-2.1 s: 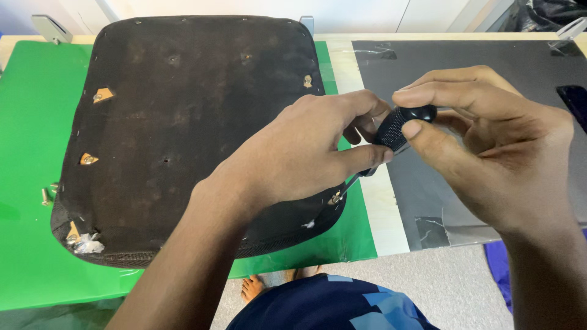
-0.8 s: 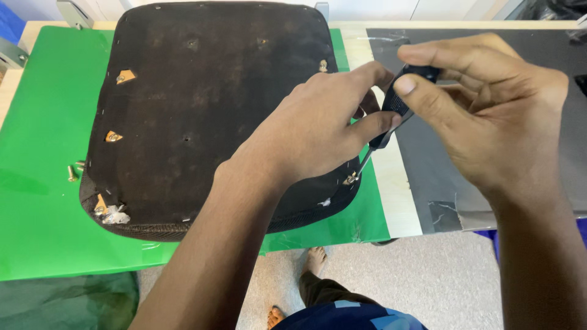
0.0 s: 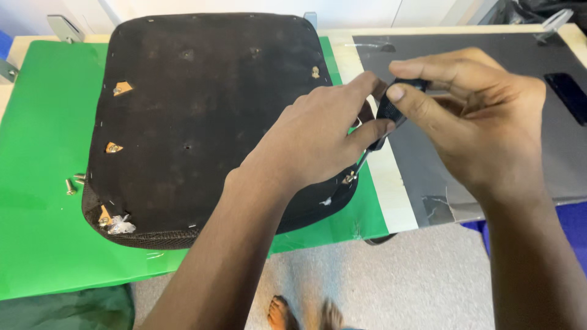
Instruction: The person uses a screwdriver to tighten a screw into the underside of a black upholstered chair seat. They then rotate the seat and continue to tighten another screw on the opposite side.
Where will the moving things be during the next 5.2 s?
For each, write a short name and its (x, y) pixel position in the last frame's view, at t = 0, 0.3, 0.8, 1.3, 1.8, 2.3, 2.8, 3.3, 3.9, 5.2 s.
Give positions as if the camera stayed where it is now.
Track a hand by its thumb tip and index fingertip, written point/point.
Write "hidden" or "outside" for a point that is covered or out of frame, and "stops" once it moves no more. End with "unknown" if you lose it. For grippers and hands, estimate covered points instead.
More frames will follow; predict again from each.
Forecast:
black-handled screwdriver: (385, 119) (392, 118) (400, 119) (389, 123) (384, 128) (393, 128) (391, 129) (400, 118) (402, 122) (396, 118)
left hand: (389, 121)/(373, 100) (391, 123)/(376, 103) (403, 126)/(388, 105) (388, 132)/(377, 105) (318, 143)/(301, 160) (344, 151)/(323, 137) (379, 148)/(364, 110) (405, 127)/(388, 113) (421, 104)/(427, 67) (434, 73)/(448, 43)
right hand: (395, 89)/(396, 68) (406, 91)/(407, 68) (414, 96)/(415, 80) (400, 102)/(404, 90) (399, 93)/(408, 83) (404, 97)/(409, 80) (400, 111)/(405, 87) (422, 102)/(430, 70) (430, 102)/(432, 71) (433, 102)/(449, 56)

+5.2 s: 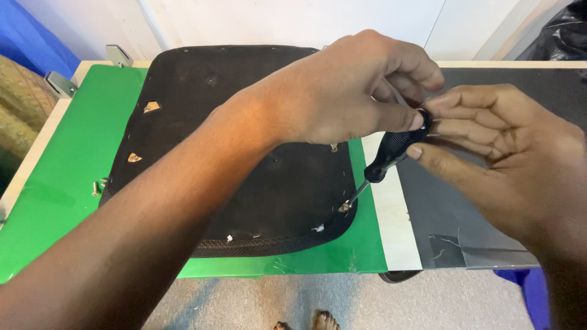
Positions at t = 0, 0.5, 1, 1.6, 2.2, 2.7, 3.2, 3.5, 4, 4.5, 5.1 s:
black-handled screwdriver: (385, 159) (383, 160) (387, 162) (390, 168) (394, 166) (396, 155) (398, 152) (398, 152) (396, 154) (391, 154) (379, 141)
left hand: (420, 118)/(437, 88) (422, 120)/(409, 102) (435, 130)/(419, 86) (429, 163)/(411, 132) (428, 176)/(415, 115) (425, 164)/(425, 131) (412, 166)/(417, 120) (403, 173)/(387, 144) (407, 175)/(388, 141) (401, 176)/(387, 145) (391, 157)/(376, 138)
right hand: (424, 146)/(442, 100) (425, 139)/(436, 111) (425, 140)/(433, 111) (425, 130)/(431, 113) (428, 129)/(443, 97) (429, 131)/(439, 101) (431, 138)/(433, 104) (426, 132)/(441, 97) (422, 135)/(434, 102) (422, 134)/(429, 101) (347, 208)/(354, 199)

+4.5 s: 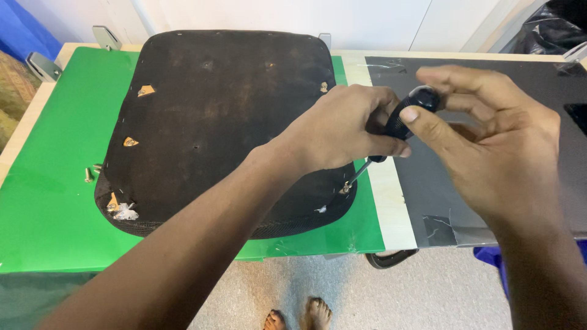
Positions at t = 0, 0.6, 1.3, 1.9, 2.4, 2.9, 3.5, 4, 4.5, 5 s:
black-handled screwdriver: (391, 133) (378, 122) (352, 113) (320, 146) (326, 144) (302, 141) (302, 139) (298, 116) (309, 88) (307, 88)
brass-colored screw: (347, 187) (347, 182) (353, 175) (395, 165) (371, 151) (345, 138) (339, 146) (337, 98) stops
left hand: (399, 155)/(385, 127) (390, 137)/(376, 120) (372, 125)/(355, 105) (342, 120)/(329, 127) (338, 105)/(343, 126) (315, 109)/(312, 126) (316, 120)/(302, 129) (312, 106)/(297, 109) (316, 90)/(311, 68) (321, 91)/(315, 78)
right hand: (422, 111)/(428, 79) (344, 193)/(350, 185) (359, 177)/(362, 174) (399, 168)/(393, 163) (375, 157)/(372, 161) (348, 144)/(351, 146) (340, 149)/(346, 150) (322, 105)/(327, 102) (323, 67)/(337, 53) (322, 63)/(335, 51)

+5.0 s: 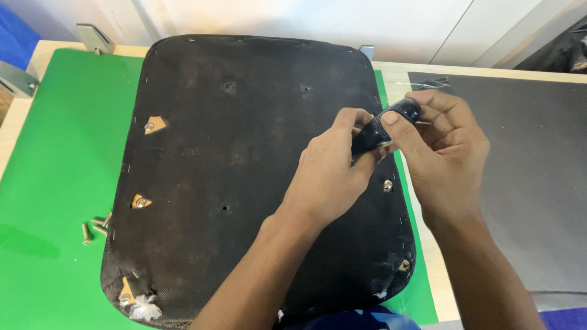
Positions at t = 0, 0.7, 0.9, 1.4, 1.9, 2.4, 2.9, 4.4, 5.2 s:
black-handled screwdriver: (360, 144) (433, 138) (416, 162) (386, 186) (381, 191) (389, 191) (428, 156) (440, 144) (432, 150)
black upholstered chair seat: (260, 182) (260, 182) (240, 178) (239, 174) (243, 176) (242, 176) (250, 173) (260, 179) (260, 179)
left hand: (383, 150)/(366, 125) (300, 150)/(290, 129) (260, 148)/(245, 126) (201, 139)/(163, 120) (200, 140)/(163, 119) (211, 140)/(173, 120) (296, 158)/(280, 133) (368, 183)/(366, 171) (370, 180)/(367, 175)
right hand: (391, 117)/(407, 97) (476, 105)/(491, 84) (445, 119)/(446, 98) (376, 135)/(379, 130) (381, 139)/(378, 134) (390, 133)/(384, 128) (477, 91)/(449, 85) (519, 101)/(477, 115) (497, 102)/(458, 127)

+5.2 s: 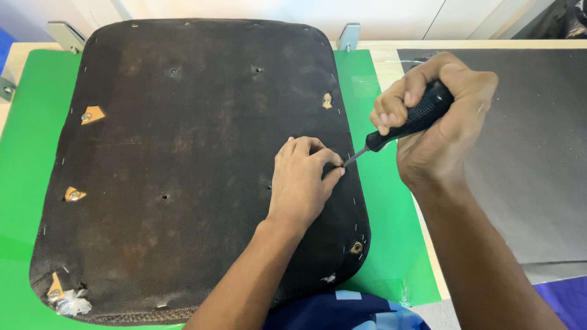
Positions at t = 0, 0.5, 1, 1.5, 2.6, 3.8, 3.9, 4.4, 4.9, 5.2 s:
black-handled screwdriver: (391, 133) (374, 136) (382, 133) (381, 125) (391, 125) (388, 116) (387, 116) (390, 117) (388, 122) (384, 125)
left hand: (342, 172)/(339, 166) (341, 173)/(340, 165) (343, 173)/(343, 161) (375, 145)/(389, 125) (388, 143)/(377, 124) (410, 129)/(404, 76) (408, 130)/(406, 82) (409, 129)/(399, 90) (424, 136)/(396, 94) (421, 130)/(393, 95)
right hand: (461, 71)/(418, 104) (416, 76)/(382, 113) (435, 70)/(397, 113) (440, 59)/(391, 86) (413, 94)/(410, 63) (410, 107)/(413, 74) (411, 107)/(420, 70) (423, 105)/(427, 72) (420, 105)/(414, 69) (411, 111)/(423, 73)

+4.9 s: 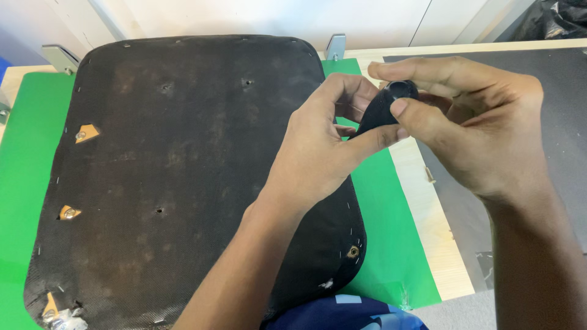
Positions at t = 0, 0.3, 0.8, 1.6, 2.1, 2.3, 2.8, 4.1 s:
left hand: (404, 135)/(376, 97) (401, 129)/(374, 98) (394, 124)/(381, 87) (397, 144)/(381, 111) (388, 146)/(381, 103) (396, 143)/(383, 110) (367, 149)/(373, 101) (382, 142)/(366, 110)
right hand: (397, 105)/(388, 71) (389, 111)/(397, 74) (396, 108)/(400, 68) (392, 113)/(400, 76) (404, 109)/(412, 73) (395, 114)/(401, 78) (390, 114)/(404, 67) (387, 106)/(393, 76)

